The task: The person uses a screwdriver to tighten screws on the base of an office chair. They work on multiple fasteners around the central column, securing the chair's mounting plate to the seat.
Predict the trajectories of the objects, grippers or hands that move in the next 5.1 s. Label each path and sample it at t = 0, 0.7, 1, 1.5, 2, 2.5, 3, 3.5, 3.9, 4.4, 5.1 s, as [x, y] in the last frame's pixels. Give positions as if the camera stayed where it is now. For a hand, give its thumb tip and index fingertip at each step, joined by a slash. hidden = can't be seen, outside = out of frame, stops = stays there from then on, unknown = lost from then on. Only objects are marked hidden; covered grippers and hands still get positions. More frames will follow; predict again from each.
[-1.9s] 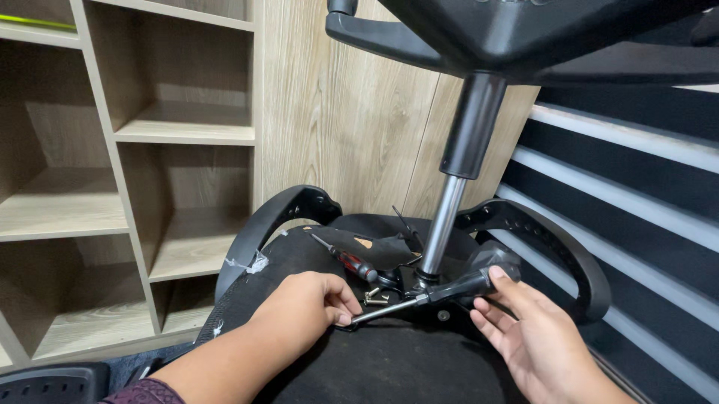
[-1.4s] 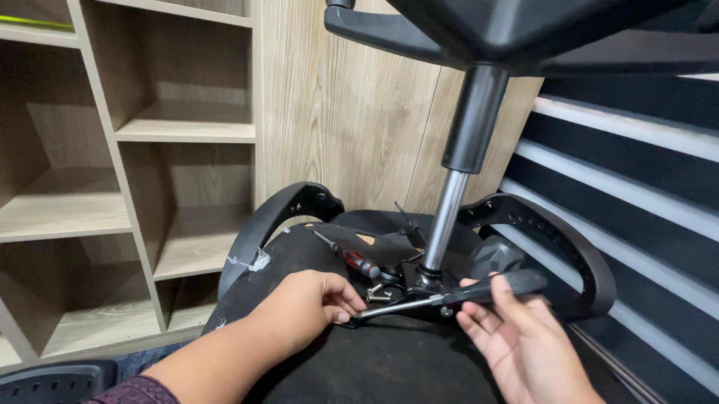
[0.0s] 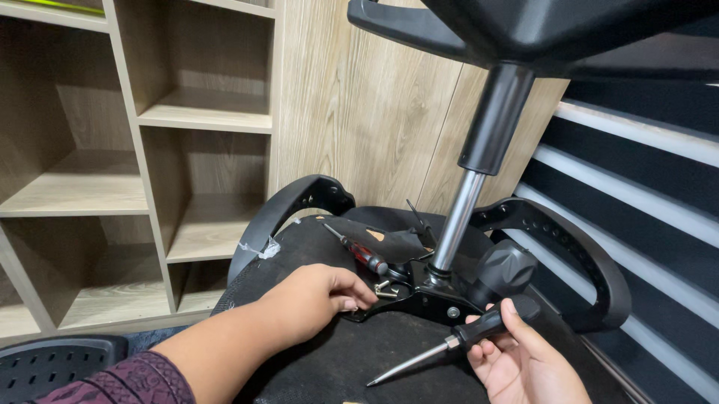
black-handled flathead screwdriver: [464, 336] [465, 336] [465, 336] [464, 336] [456, 331] [458, 332] [458, 333] [452, 332] [450, 330] [454, 317] [451, 271]
left hand: [357, 305]/[371, 299] [354, 304]/[367, 301] [360, 311]/[365, 299] [365, 309]/[370, 298] [360, 309]/[369, 297] [364, 309]/[369, 302] [358, 306]/[371, 298] [359, 303]/[368, 297] [364, 308]/[373, 298] [360, 306]/[362, 300] [358, 305]/[356, 302]
right hand: [511, 301]/[490, 319] [512, 300]/[487, 320] [512, 300]/[489, 319] [510, 301]/[492, 317] [508, 302]/[485, 319] [510, 303]/[491, 318] [509, 304]/[490, 321] [506, 304]/[485, 318] [501, 304]/[486, 317] [514, 306]/[495, 313] [491, 252]/[486, 260]

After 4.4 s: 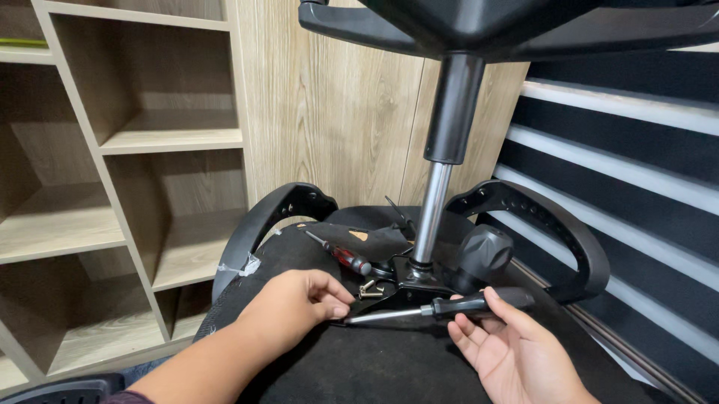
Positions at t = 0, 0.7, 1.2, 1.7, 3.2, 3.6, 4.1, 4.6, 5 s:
black-handled flathead screwdriver: [440, 309] [427, 265] [392, 231] [367, 215] [347, 227] [355, 229] stops
right hand: [496, 290]/[479, 299] [462, 242]/[459, 250] [398, 201]/[430, 158] [377, 163]/[390, 138] [342, 161]/[355, 138] [354, 158]/[360, 137] [372, 153]/[380, 131] [375, 163]/[375, 143] [358, 163]/[370, 146]

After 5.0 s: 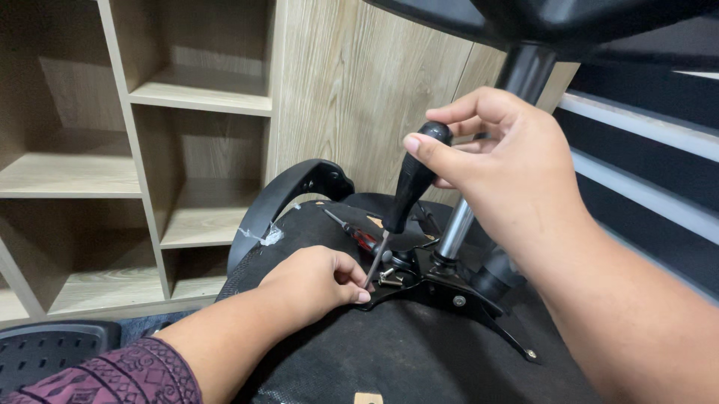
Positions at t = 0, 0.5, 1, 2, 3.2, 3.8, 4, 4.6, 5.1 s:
black-handled flathead screwdriver: [398, 213] [406, 214] [403, 211] [401, 212] [407, 216] [405, 215] [408, 217] [417, 214] [444, 254]
right hand: [415, 144]/[428, 129] [429, 153]/[440, 110] [412, 158]/[430, 125] [431, 147]/[448, 124] [437, 156]/[488, 120] [422, 168]/[458, 131] [434, 164]/[463, 122] [441, 158]/[476, 114] [519, 206]/[539, 187]

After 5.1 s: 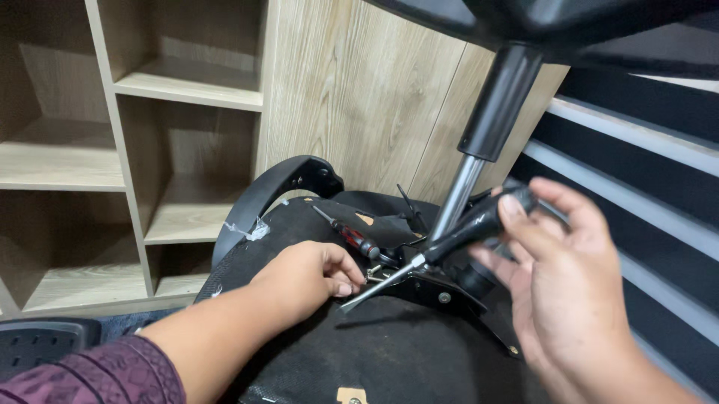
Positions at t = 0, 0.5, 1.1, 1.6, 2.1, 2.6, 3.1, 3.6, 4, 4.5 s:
black-handled flathead screwdriver: [436, 251] [411, 326] [407, 326] [407, 327] [408, 324] [405, 325] [401, 326] stops
small metal screw: [356, 291] [350, 294] [346, 292] [342, 297] hidden hidden hidden hidden hidden hidden
left hand: [350, 289]/[363, 284] [353, 294]/[362, 286] [346, 288]/[352, 286] [351, 290]/[343, 281] [349, 295]/[343, 292] [354, 298]/[346, 291] [348, 294]/[352, 290] [353, 296]/[353, 285] [348, 290]/[349, 282] [353, 294]/[351, 287]
right hand: [511, 205]/[530, 187] [477, 301]/[465, 298] [475, 304]/[468, 301] [475, 304]/[465, 299] [483, 296]/[471, 296] [480, 294]/[467, 289] [473, 295]/[463, 294] stops

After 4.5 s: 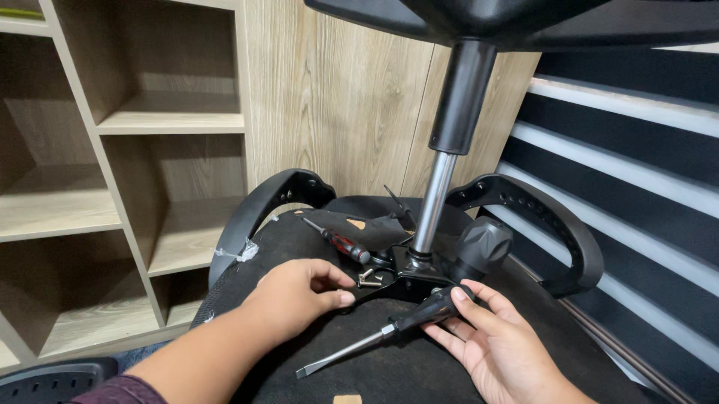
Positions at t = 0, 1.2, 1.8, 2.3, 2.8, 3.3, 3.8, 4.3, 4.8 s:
black-handled flathead screwdriver: [398, 325] [399, 313] [410, 219] [390, 221] [366, 212] [347, 208] [351, 230] [352, 215] [364, 248]
right hand: [463, 285]/[455, 284] [467, 281]/[460, 279] [444, 177]/[473, 138] [420, 180]/[444, 137] [388, 162]/[401, 125] [355, 174]/[375, 117] [357, 205]/[354, 166] [380, 182]/[385, 133] [384, 196]/[391, 150]

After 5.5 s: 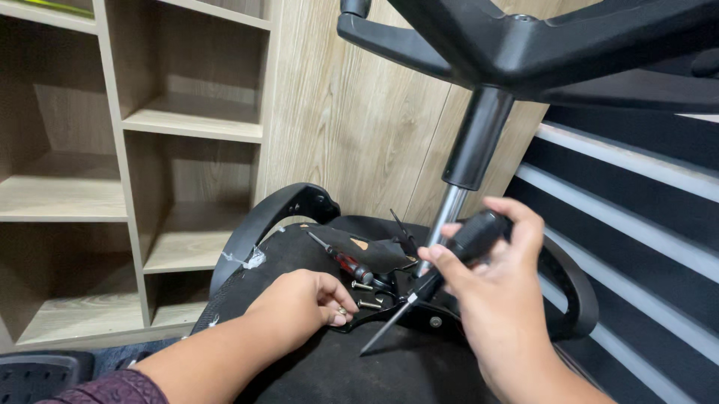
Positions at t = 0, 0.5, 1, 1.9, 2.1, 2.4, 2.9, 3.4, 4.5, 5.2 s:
black-handled flathead screwdriver: [427, 285] [385, 351] [340, 339] stops
left hand: [341, 320]/[351, 313] [337, 321]/[343, 311] [332, 321]/[342, 309] [338, 337]/[327, 307] [335, 334]/[337, 303] [338, 334]/[336, 306] [339, 320]/[350, 304] [341, 315]/[338, 311] [336, 313]/[346, 306] [340, 321]/[329, 304]
right hand: [435, 247]/[490, 197] [419, 325]/[433, 336] [366, 328]/[370, 297] [342, 319]/[323, 299] [344, 312]/[346, 304] [346, 318]/[335, 309] [369, 312]/[363, 287] [357, 323]/[350, 298] [355, 325]/[355, 298] [344, 331]/[347, 307]

